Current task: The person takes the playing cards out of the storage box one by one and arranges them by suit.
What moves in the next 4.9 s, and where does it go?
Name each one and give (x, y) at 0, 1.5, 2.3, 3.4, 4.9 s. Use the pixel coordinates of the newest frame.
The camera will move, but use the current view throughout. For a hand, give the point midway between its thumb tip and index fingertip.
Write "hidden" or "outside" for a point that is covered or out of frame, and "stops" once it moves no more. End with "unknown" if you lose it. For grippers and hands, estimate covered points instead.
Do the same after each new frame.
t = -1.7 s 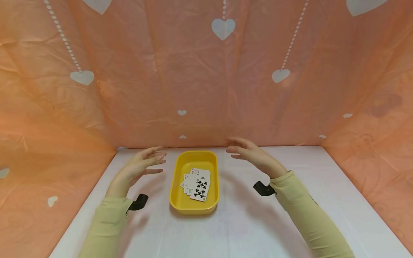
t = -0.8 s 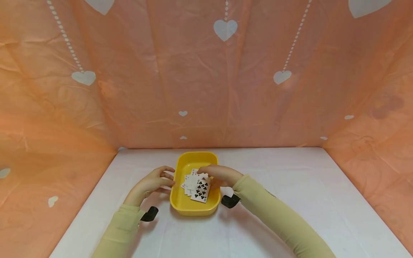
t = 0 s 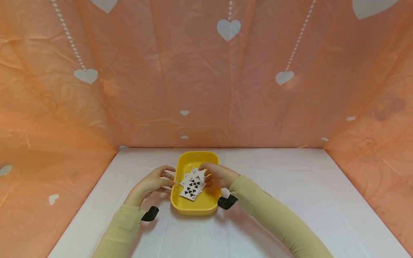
ten of clubs card: (192, 189) (186, 184) (186, 190) (188, 184) (236, 169)
ace of spades card: (197, 178) (189, 173) (187, 176) stops
right hand: (199, 173) (195, 167) (189, 178) (193, 175) (239, 161)

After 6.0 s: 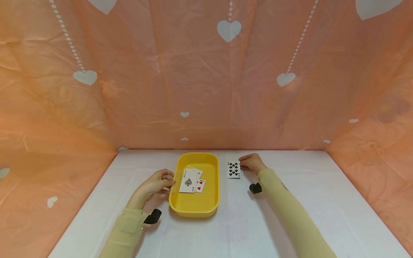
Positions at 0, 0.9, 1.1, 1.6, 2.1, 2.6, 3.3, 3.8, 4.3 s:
right hand: (237, 162) (226, 146) (215, 148) (198, 160) (192, 174) (192, 174) (192, 174) (188, 176) (189, 179)

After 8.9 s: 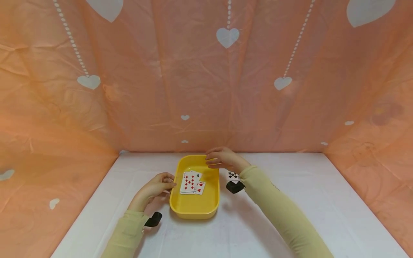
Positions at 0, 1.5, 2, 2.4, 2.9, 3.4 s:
right hand: (204, 155) (193, 171) (191, 173) (187, 180) (190, 180) (193, 176)

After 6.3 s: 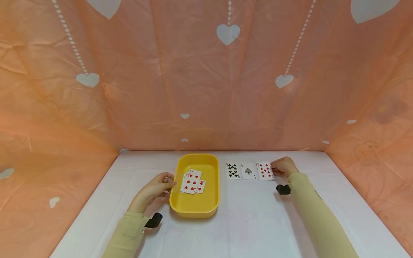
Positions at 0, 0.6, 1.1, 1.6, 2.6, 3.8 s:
right hand: (267, 167) (246, 146) (201, 160) (195, 173) stops

